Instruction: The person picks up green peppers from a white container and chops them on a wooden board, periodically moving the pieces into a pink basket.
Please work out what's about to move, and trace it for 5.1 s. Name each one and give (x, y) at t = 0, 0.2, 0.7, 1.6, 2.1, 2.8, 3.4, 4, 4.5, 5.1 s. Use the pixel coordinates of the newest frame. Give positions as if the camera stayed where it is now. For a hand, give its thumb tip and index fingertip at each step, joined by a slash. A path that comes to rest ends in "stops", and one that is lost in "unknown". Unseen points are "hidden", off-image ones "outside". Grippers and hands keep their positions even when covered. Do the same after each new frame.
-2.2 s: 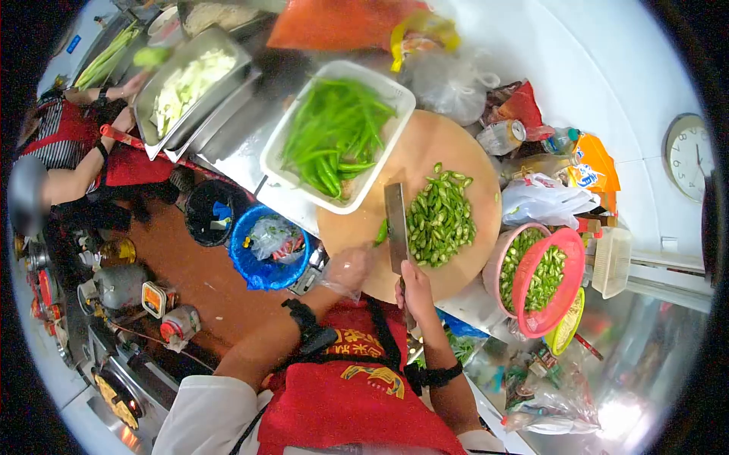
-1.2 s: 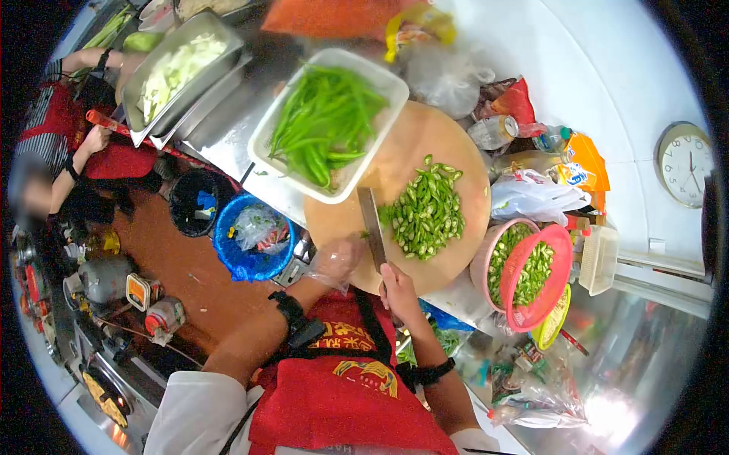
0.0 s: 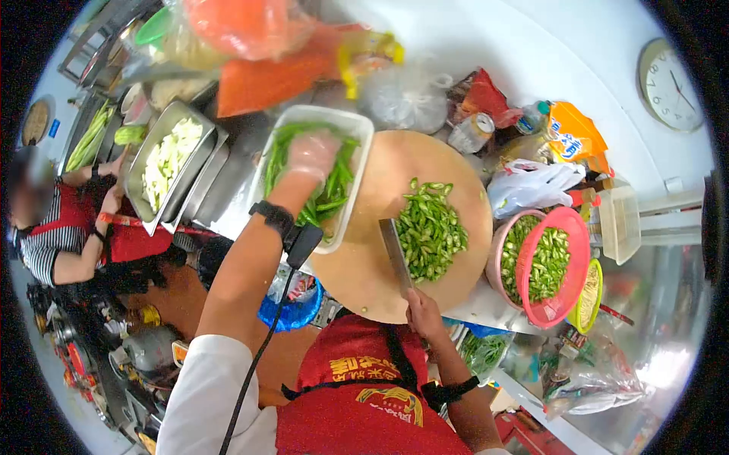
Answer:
steel cleaver: (394, 254) (396, 254) (394, 254) (376, 251) (374, 255) (376, 260) (374, 263) (367, 271) (399, 257) (388, 257)
left hand: (322, 149)/(336, 138) (324, 152)/(338, 135) (368, 292)/(371, 283) (366, 305)/(363, 312) (365, 302)/(364, 310) (362, 303)/(368, 301) (359, 291)/(360, 296) (353, 286)/(354, 283) (287, 287)/(287, 286) (318, 224)/(323, 213)
right hand: (410, 290)/(404, 296) (410, 291)/(405, 298) (404, 288)/(396, 295) (393, 285)/(386, 297) (390, 291)/(383, 290) (391, 298)/(384, 299) (391, 304)/(387, 298) (389, 307)/(386, 303) (411, 292)/(403, 291) (404, 294)/(398, 298)

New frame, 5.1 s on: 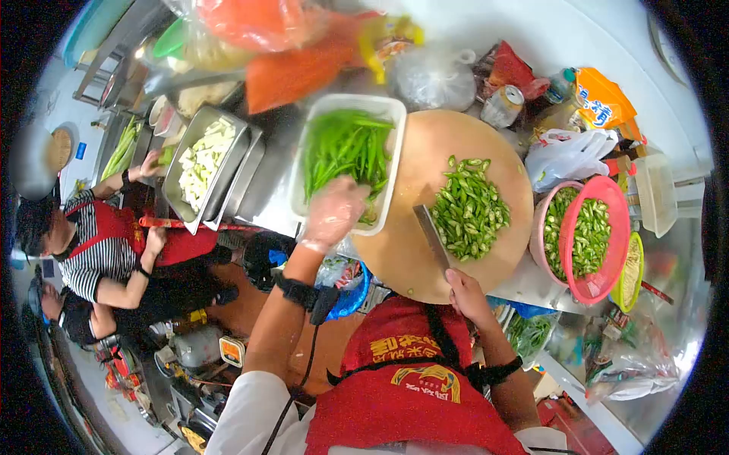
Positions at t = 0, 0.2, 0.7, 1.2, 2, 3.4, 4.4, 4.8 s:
green pepper: hidden (366, 189) (406, 249) (416, 245) (415, 248) hidden hidden hidden
left hand: (359, 207)/(363, 196) (360, 204)/(354, 193) (396, 271)/(389, 269) (413, 271)/(410, 265) (412, 273)/(410, 258) (313, 245)/(309, 248) (351, 207)/(359, 200) (397, 275)/(398, 261)

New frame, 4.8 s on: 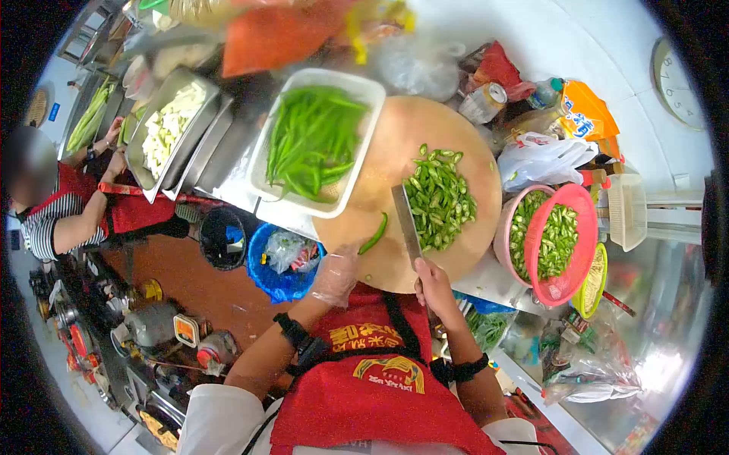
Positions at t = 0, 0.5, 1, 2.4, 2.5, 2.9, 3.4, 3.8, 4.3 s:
steel cleaver: (407, 224) (389, 217) (391, 218) (390, 218) (387, 219) (387, 221) (387, 228) (414, 221) (412, 220)
left hand: (357, 260)/(359, 245) (368, 263)/(362, 258) (370, 267)/(362, 261) (375, 244)/(373, 240) (375, 244)/(374, 238) (374, 241)/(372, 236) (365, 244)/(361, 244) (255, 213)/(256, 225) (336, 127)/(332, 119)
right hand: (418, 261)/(411, 267) (402, 255)/(400, 252) (402, 256)/(398, 254) (403, 256)/(397, 268) (402, 256)/(395, 268) (401, 259)/(395, 267) (408, 259)/(403, 271) (425, 259)/(420, 263) (420, 260)/(419, 255)

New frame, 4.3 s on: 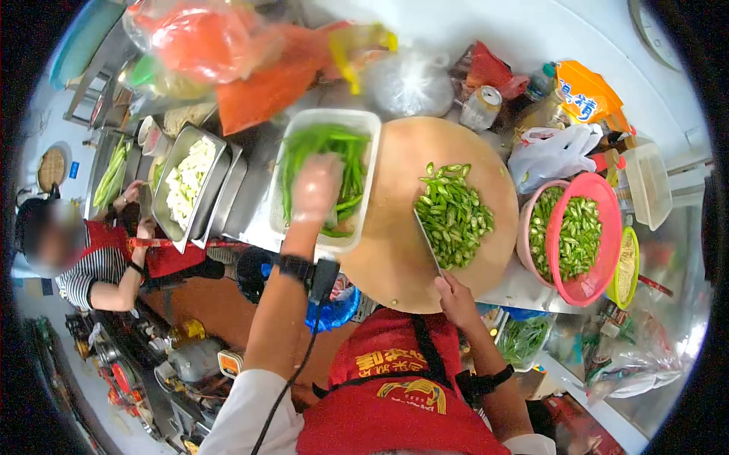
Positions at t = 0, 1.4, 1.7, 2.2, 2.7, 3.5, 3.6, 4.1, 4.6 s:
steel cleaver: (427, 241) (414, 244) (414, 246) (408, 245) (406, 245) (400, 250) (398, 250) (427, 243) (426, 244)
left hand: (336, 165)/(332, 158) (395, 287)/(399, 292) (398, 285)/(399, 292) (399, 283)/(396, 284) (402, 283)/(400, 278) (399, 271)/(398, 278) (397, 272)/(396, 279) (288, 272)/(282, 272) (327, 159)/(317, 143)
right hand: (439, 280)/(440, 274) (427, 284)/(425, 278) (426, 286)/(423, 280) (422, 285)/(420, 280) (421, 285)/(418, 282) (417, 288)/(415, 282) (418, 288)/(415, 284) (441, 282)/(437, 283) (437, 281)/(435, 286)

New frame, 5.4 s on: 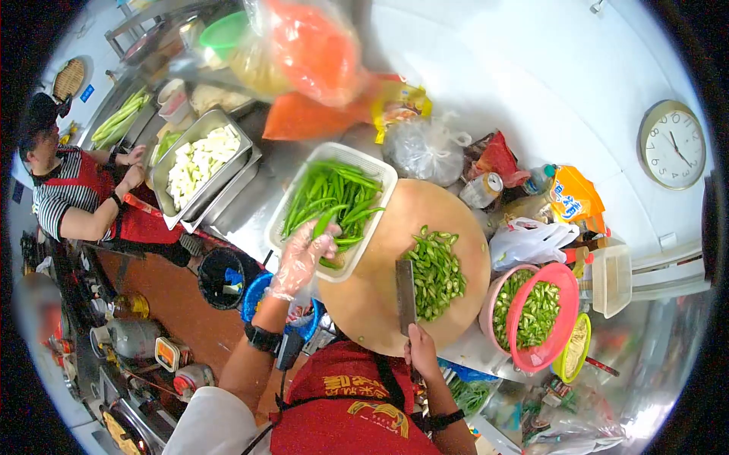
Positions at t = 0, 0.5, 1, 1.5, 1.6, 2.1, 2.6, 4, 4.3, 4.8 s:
steel cleaver: (406, 296) (406, 295) (393, 290) (391, 286) (388, 287) (387, 292) (384, 292) (381, 300) (407, 296) (397, 295)
green pepper: (326, 220) (393, 273) (377, 311) (377, 305) (378, 303) (380, 301) (376, 298) (373, 302) hidden hidden
left hand: (327, 238)/(327, 219) (381, 293)/(391, 286) (361, 317)/(359, 312) (364, 322)/(362, 322) (366, 321)/(364, 320) (370, 319)/(367, 318) (368, 316)/(365, 317) (368, 312)/(367, 310) (297, 299)/(292, 300) (351, 219)/(346, 204)
right hand: (411, 326)/(404, 334) (411, 326)/(405, 336) (402, 322)/(395, 325) (396, 321)/(390, 325) (396, 321)/(389, 325) (398, 322)/(394, 334) (396, 323)/(391, 334) (397, 330)/(395, 344) (413, 327)/(408, 340) (405, 330)/(403, 335)

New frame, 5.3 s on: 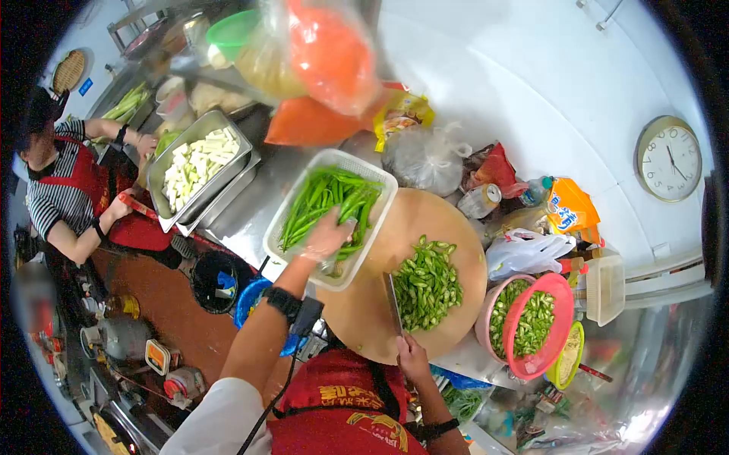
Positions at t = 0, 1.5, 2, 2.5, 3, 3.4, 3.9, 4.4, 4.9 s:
green pepper: hidden (355, 307) (364, 310) (372, 310) (371, 309) (373, 307) (376, 311) (371, 314) (374, 316)
left hand: (352, 226)/(342, 213) (356, 317)/(354, 302) (354, 330)/(354, 339) (367, 337)/(362, 341) (366, 330)/(358, 331) (365, 326)/(357, 325) (365, 323)/(362, 321) stops
right hand: (398, 339)/(402, 334) (402, 337)/(402, 333) (398, 334)/(396, 328) (395, 332)/(391, 328) (394, 330)/(389, 326) (393, 332)/(388, 326) (390, 338)/(387, 335) (391, 340)/(387, 337) (395, 341)/(389, 340)

